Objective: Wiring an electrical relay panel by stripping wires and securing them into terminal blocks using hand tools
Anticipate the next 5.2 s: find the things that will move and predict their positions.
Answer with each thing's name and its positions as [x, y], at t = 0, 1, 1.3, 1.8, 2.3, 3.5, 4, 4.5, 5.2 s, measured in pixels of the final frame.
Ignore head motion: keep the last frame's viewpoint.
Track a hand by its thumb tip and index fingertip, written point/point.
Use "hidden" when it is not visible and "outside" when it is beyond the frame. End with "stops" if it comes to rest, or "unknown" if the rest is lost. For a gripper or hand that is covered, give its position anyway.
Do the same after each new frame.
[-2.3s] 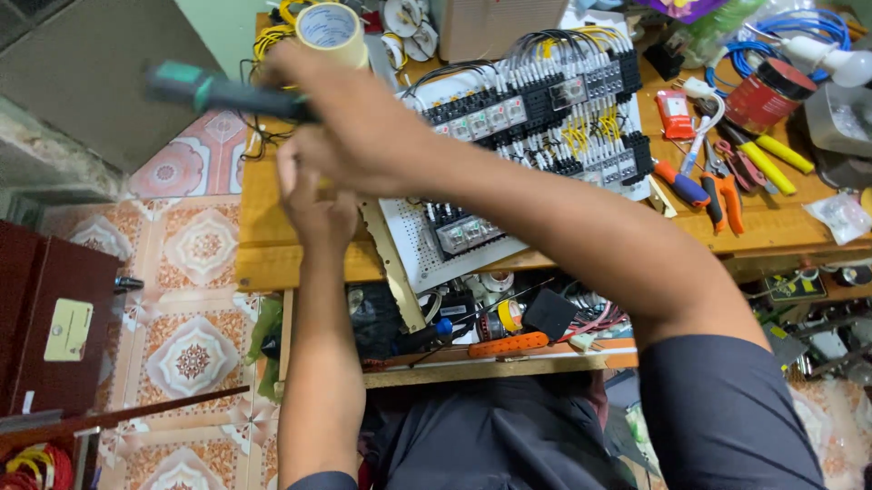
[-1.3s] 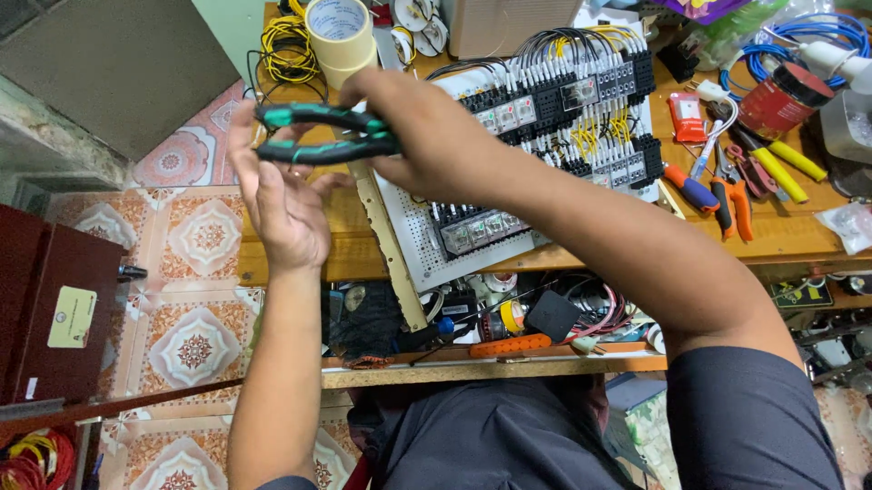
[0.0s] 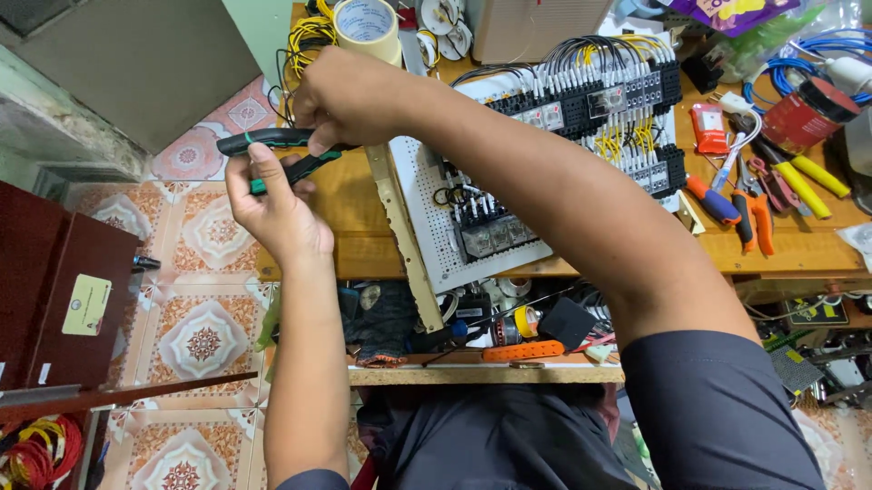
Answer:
green and black handled pliers: [300, 147] [301, 151] [302, 153] [292, 165] [310, 157] [298, 168] [311, 166] [324, 158] [308, 162]
left hand: [253, 150]/[262, 151] [244, 156]/[268, 164] [246, 157]/[253, 160] [255, 150]/[260, 168] [284, 173]/[240, 151] [236, 174]/[247, 160] [265, 157]/[286, 158] [291, 188]/[261, 153] [242, 149]/[264, 164]
right hand: [320, 153]/[317, 134] [325, 163]/[330, 137] [325, 163]/[319, 141] [308, 177]/[315, 135] [332, 191]/[314, 149] [324, 163]/[314, 150] [336, 170]/[334, 145] [347, 186]/[344, 148] [325, 135]/[319, 127]

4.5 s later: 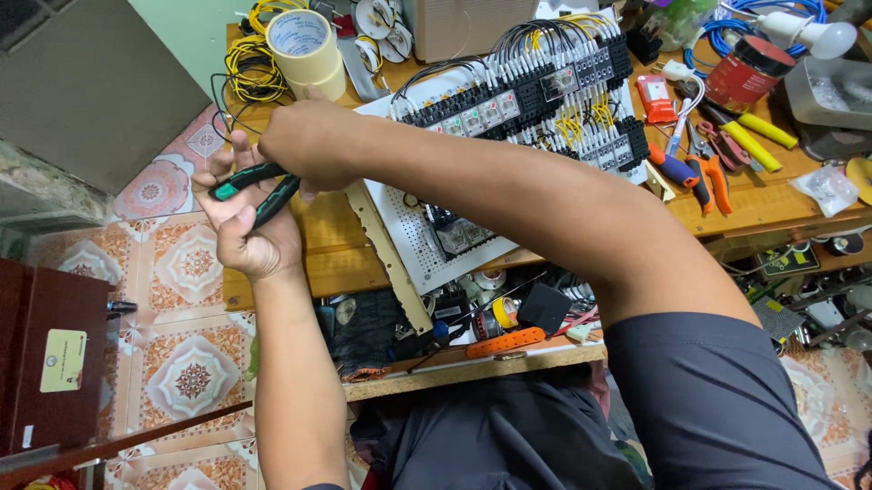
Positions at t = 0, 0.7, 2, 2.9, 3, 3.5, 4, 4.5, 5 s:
green and black handled pliers: [281, 177] [264, 184] [273, 183] [260, 175] [258, 176] [258, 177] [255, 195] [278, 175] [276, 174]
left hand: [248, 212]/[210, 181] [191, 179]/[219, 192] [226, 220]/[222, 201] [235, 179]/[195, 173] [239, 181]/[194, 173] [204, 200]/[226, 176] [226, 176]/[225, 175] [243, 199]/[200, 183] [224, 196]/[207, 171]
right hand: [310, 202]/[301, 164] [275, 154]/[268, 146] [292, 205]/[302, 164] [278, 160]/[270, 154] [266, 157]/[269, 156] [271, 156]/[277, 153] [275, 166]/[275, 164] [309, 196]/[300, 166] [314, 194]/[278, 142]

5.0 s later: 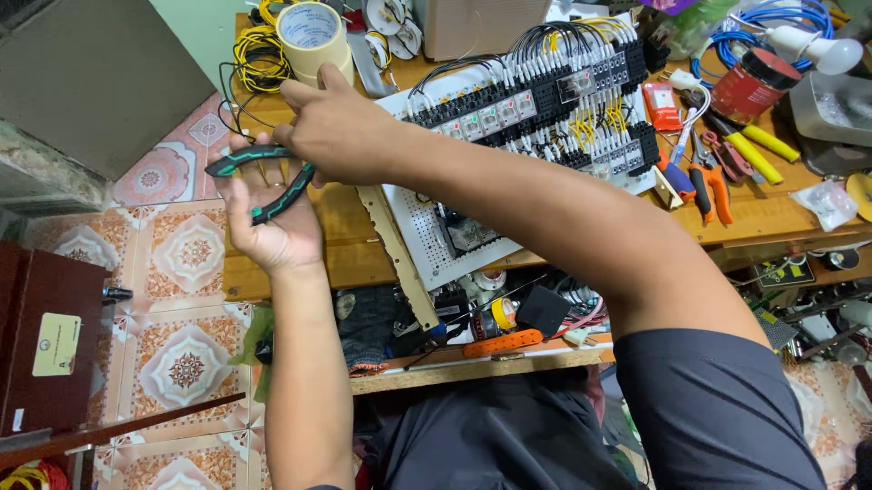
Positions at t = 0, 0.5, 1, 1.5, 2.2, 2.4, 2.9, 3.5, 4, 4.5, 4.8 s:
green and black handled pliers: [286, 163] [274, 176] [297, 167] [293, 161] [293, 159] [293, 159] [285, 157] [280, 172] [292, 159] [279, 152] [285, 159]
left hand: [234, 183]/[218, 157] [219, 152]/[249, 157] [241, 197]/[224, 178] [264, 182]/[208, 160] [248, 186]/[217, 165] [253, 187]/[218, 176] [254, 188]/[195, 149] [219, 161]/[238, 172] [250, 185]/[230, 171] [246, 174]/[212, 148] [229, 170]/[235, 160]
right hand: [322, 185]/[288, 132] [285, 154]/[299, 148] [322, 167]/[273, 136] unknown

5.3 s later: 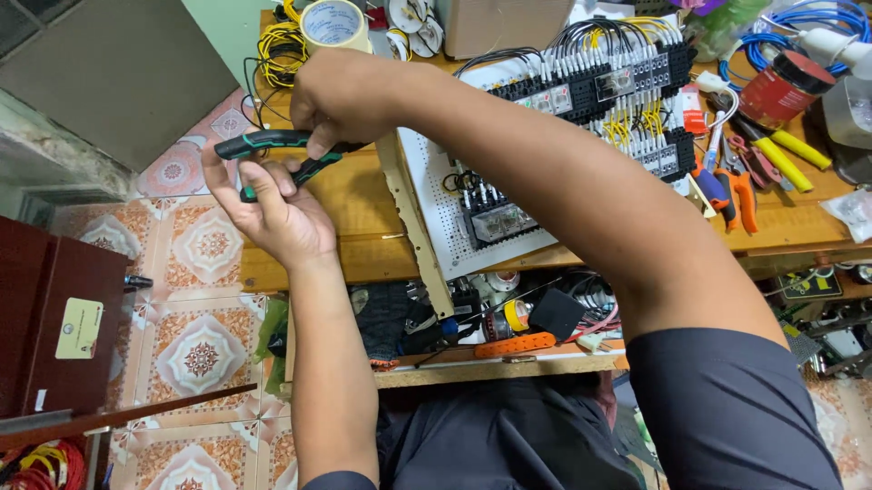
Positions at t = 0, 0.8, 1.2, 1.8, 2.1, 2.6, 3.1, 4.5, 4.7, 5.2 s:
green and black handled pliers: [302, 147] [321, 132] [320, 138] [311, 137] [309, 144] [308, 152] [298, 148] [309, 161] [305, 157] [300, 167]
left hand: [244, 166]/[212, 147] [267, 158]/[252, 138] [262, 163]/[233, 137] [249, 149]/[243, 121] [242, 155]/[246, 127] [243, 152]/[248, 137] [245, 137]/[261, 159] [250, 147]/[242, 143] [245, 155]/[237, 137] [246, 152]/[266, 159]
right hand: [318, 158]/[330, 137] [322, 138]/[339, 115] [325, 138]/[339, 122] [335, 176]/[333, 127] [326, 126]/[326, 123] [325, 126]/[331, 127] [324, 128]/[334, 128] [319, 132]/[317, 129] [323, 125]/[322, 128] [322, 133]/[321, 135]

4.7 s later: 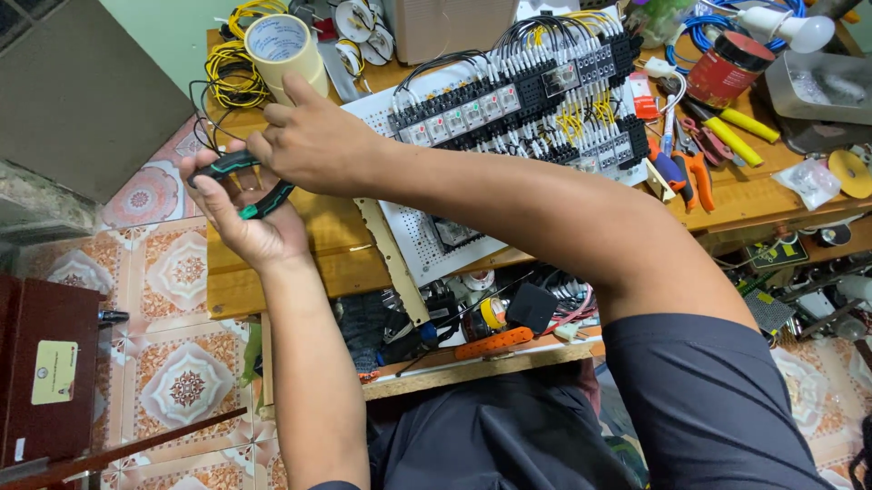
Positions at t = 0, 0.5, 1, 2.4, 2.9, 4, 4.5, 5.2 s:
green and black handled pliers: [259, 176] [257, 185] [281, 175] [282, 219] [678, 180] [754, 201] stops
white relay panel on cream frame: [500, 142] [500, 142] [500, 142] [500, 142] [495, 146] [509, 141] [480, 138] [464, 141]
left hand: [195, 179]/[185, 162] [196, 177]/[220, 181] [233, 212]/[204, 180] [289, 204]/[309, 135] [351, 129]/[338, 125] [349, 129]/[346, 126] [306, 121]/[313, 126] [290, 115]/[322, 143]
right hand: [273, 142]/[273, 145] [273, 150]/[273, 153] [298, 203]/[273, 162] [297, 223]/[305, 204] [620, 181]/[664, 201] [725, 219]/[750, 205] [735, 211]/[754, 206] [639, 200]/[643, 193]

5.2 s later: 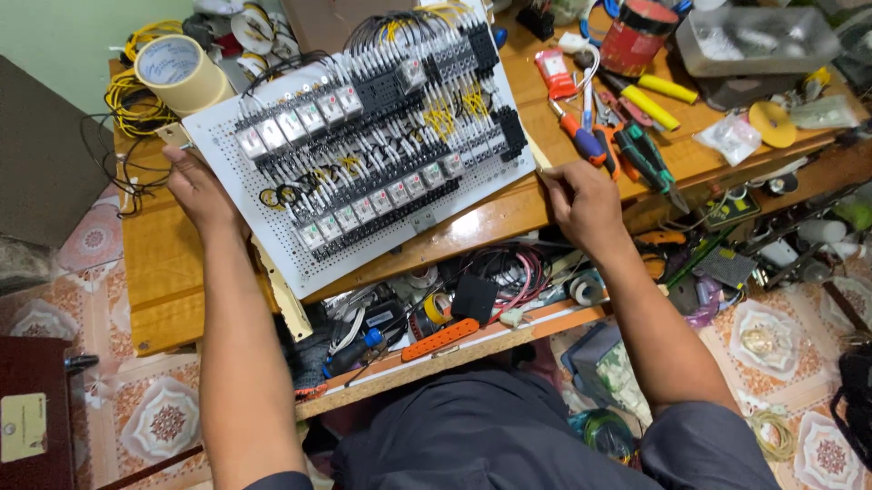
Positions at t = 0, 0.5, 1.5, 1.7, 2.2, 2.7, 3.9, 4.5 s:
white relay panel on cream frame: [361, 147] [361, 153] [357, 168] [359, 175] [436, 133] [353, 95] [365, 180] [312, 103]
left hand: [172, 147]/[216, 169] [173, 155]/[219, 174] [190, 163]/[206, 185] [184, 183]/[204, 197] [271, 226]/[288, 208] [280, 243]/[308, 236] [215, 217]/[235, 210] [182, 164]/[209, 204]
right hand: [546, 181]/[548, 173] [548, 178]/[546, 174] [477, 212]/[478, 212] [475, 212]/[476, 208] [560, 105]/[556, 89] outside/[402, 3] [362, 181]/[332, 138] [314, 20]/[314, 4]

